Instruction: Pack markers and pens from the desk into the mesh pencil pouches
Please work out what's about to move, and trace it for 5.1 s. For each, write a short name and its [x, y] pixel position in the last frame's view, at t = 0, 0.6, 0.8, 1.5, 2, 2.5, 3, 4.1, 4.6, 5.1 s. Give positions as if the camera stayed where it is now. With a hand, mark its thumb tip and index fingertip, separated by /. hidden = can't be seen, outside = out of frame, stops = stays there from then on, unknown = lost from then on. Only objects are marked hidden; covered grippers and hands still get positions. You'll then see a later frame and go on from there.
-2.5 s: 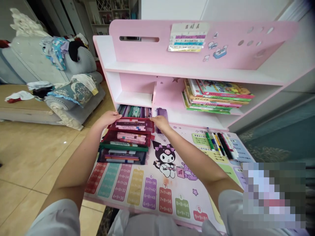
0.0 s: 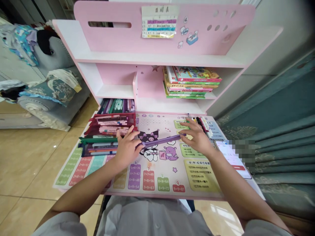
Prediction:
purple mesh pencil pouch: [161, 140] [162, 142] [162, 143] [162, 142] [163, 146] [162, 148] [161, 148] [159, 148] stops
right hand: [180, 135]/[178, 135] [144, 152]/[146, 148] [143, 150]/[145, 149] [145, 145]/[145, 147] [148, 144]/[149, 148] [147, 145]/[150, 149] [149, 145]/[150, 150] [150, 145]/[152, 149] [152, 144]/[153, 148] [153, 144]/[154, 148]

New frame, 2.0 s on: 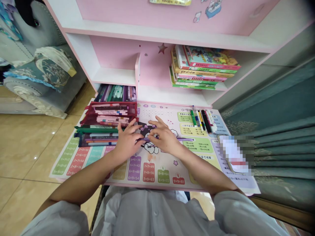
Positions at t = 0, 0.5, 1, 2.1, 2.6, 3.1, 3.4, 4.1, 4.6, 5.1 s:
purple mesh pencil pouch: [166, 140] [165, 142] [164, 142] [162, 142] [161, 142] [160, 142] [160, 142] stops
right hand: [149, 136]/[151, 141] [149, 137]/[151, 142] [151, 138]/[152, 143] [152, 138]/[154, 142] [154, 137]/[155, 141] [155, 137]/[156, 141] [155, 137]/[157, 141] [158, 135]/[159, 139] [160, 134]/[161, 138] [162, 135]/[162, 138]

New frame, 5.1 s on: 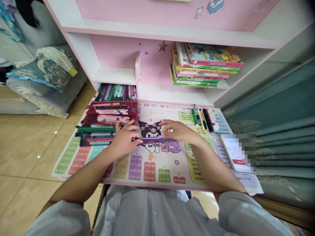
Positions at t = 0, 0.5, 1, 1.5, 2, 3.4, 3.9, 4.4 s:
right hand: [163, 134]/[163, 138] [165, 133]/[165, 137] [167, 133]/[168, 137] [168, 132]/[169, 136] [169, 133]/[170, 136] [175, 129]/[177, 132] [177, 127]/[179, 132] [180, 126]/[182, 131]

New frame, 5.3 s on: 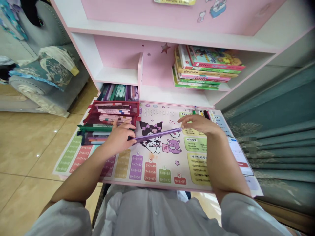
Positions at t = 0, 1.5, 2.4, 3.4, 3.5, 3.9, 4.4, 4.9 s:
purple mesh pencil pouch: [157, 135] [170, 132] [164, 133] [161, 139] [161, 139] [166, 135] stops
green marker: [193, 112] [193, 112] [194, 114] [177, 129] [174, 130] [166, 138] stops
blue pen with clear barrel: [196, 111] [196, 111] [196, 111] [196, 111] [196, 111] [196, 111] [196, 111] [204, 114]
left hand: [135, 140]/[133, 143] [164, 126]/[158, 133] [160, 127]/[158, 133] stops
right hand: [181, 126]/[183, 129] [172, 125]/[175, 130] [192, 119]/[191, 120] [159, 137]/[160, 139] [161, 133]/[162, 136] [199, 118]/[199, 118] [197, 119]/[200, 119] [198, 118]/[196, 120]

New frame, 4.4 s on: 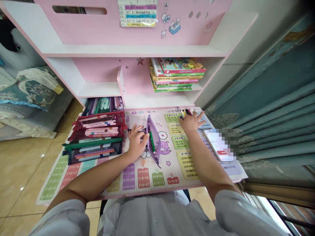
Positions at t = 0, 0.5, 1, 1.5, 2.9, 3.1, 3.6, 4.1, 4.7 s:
blue pen with clear barrel: [181, 115] [181, 114] [156, 138] [152, 137] [151, 141] [151, 141] hidden hidden hidden
black marker: [191, 119] [191, 119] [191, 119] [191, 119] [178, 118] [164, 131] [151, 135] [152, 139] [152, 139]
right hand: [181, 119]/[184, 118] [180, 118]/[180, 120] [157, 141]/[160, 145] [151, 141]/[153, 143] [178, 119]/[179, 122] [164, 131]/[167, 135] [151, 141]/[155, 145] [155, 129]/[158, 132] [184, 122]/[187, 119]

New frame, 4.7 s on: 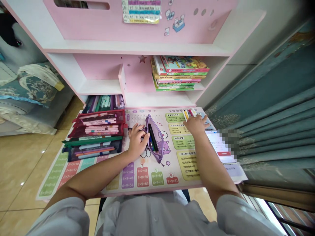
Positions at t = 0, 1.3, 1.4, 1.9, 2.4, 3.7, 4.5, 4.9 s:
white pen with yellow and black end: [187, 115] [152, 132] [151, 134] [152, 139] stops
yellow marker with black cap: [185, 116] [185, 116] [185, 116] [185, 116] [185, 116] [159, 127] [153, 133] [155, 134]
right hand: [185, 122]/[188, 119] [156, 140]/[159, 144] [154, 141]/[157, 145] [154, 132]/[158, 137] [184, 121]/[188, 119] [162, 133]/[163, 136] [152, 133]/[157, 137] [181, 118]/[182, 118]

